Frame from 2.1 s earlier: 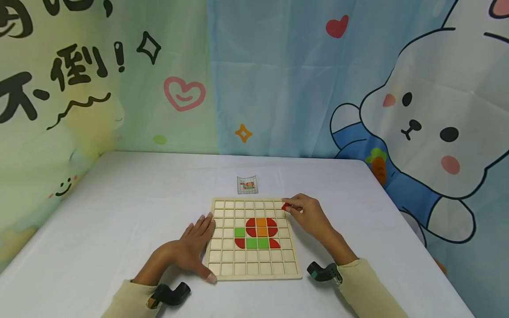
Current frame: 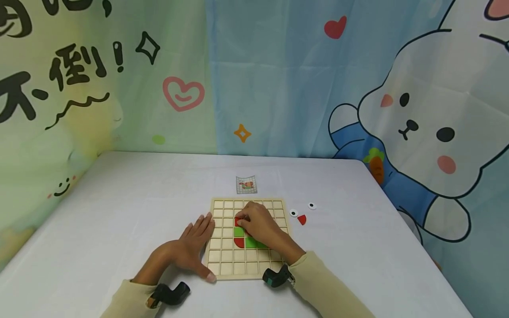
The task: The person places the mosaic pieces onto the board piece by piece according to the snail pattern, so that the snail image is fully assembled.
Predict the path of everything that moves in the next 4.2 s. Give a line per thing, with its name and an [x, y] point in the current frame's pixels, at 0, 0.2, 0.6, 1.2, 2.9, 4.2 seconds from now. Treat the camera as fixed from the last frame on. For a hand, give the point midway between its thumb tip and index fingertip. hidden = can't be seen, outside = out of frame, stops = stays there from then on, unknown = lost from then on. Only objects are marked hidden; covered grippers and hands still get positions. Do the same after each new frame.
red quarter-circle tile: [302, 219] [302, 219] [302, 219] [302, 219] [304, 218] [288, 210]
right hand: [243, 217] [242, 218] [246, 216] [261, 216] [305, 217] [293, 205]

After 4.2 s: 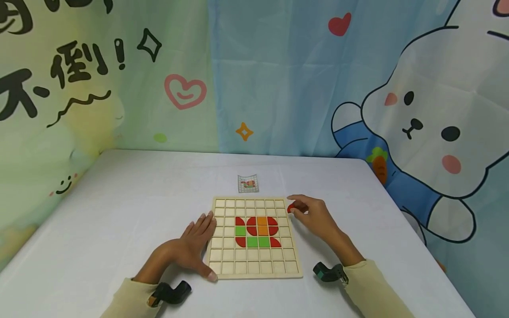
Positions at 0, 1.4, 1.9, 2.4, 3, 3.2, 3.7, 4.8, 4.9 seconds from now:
red quarter-circle tile: [290, 209] [234, 221] stops
right hand: [295, 205] [242, 215] [236, 216] [238, 216] [243, 213] [249, 213] [269, 209] [298, 212] [297, 211]

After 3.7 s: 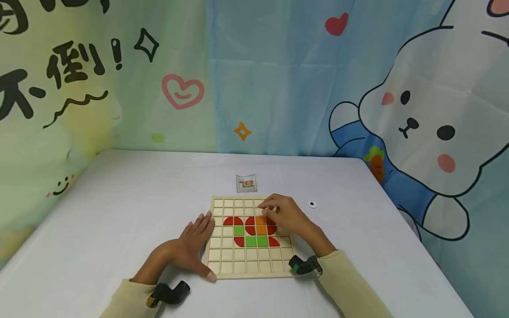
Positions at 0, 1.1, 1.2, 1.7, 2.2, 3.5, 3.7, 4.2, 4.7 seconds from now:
white round eye tile: hidden [293, 213] [293, 213] [278, 205] [258, 205] [238, 211] stops
right hand: [267, 208] [296, 211] [296, 210] [281, 205] [261, 204] [262, 202] [274, 201] [299, 204] [315, 203]

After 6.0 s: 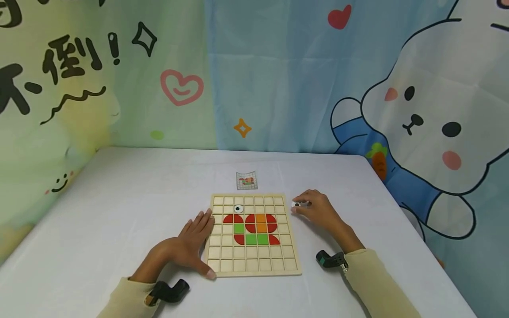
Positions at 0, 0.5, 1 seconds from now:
white round eye tile: [297, 204] [270, 201] [240, 205]
right hand: [298, 204] [272, 201] [243, 205]

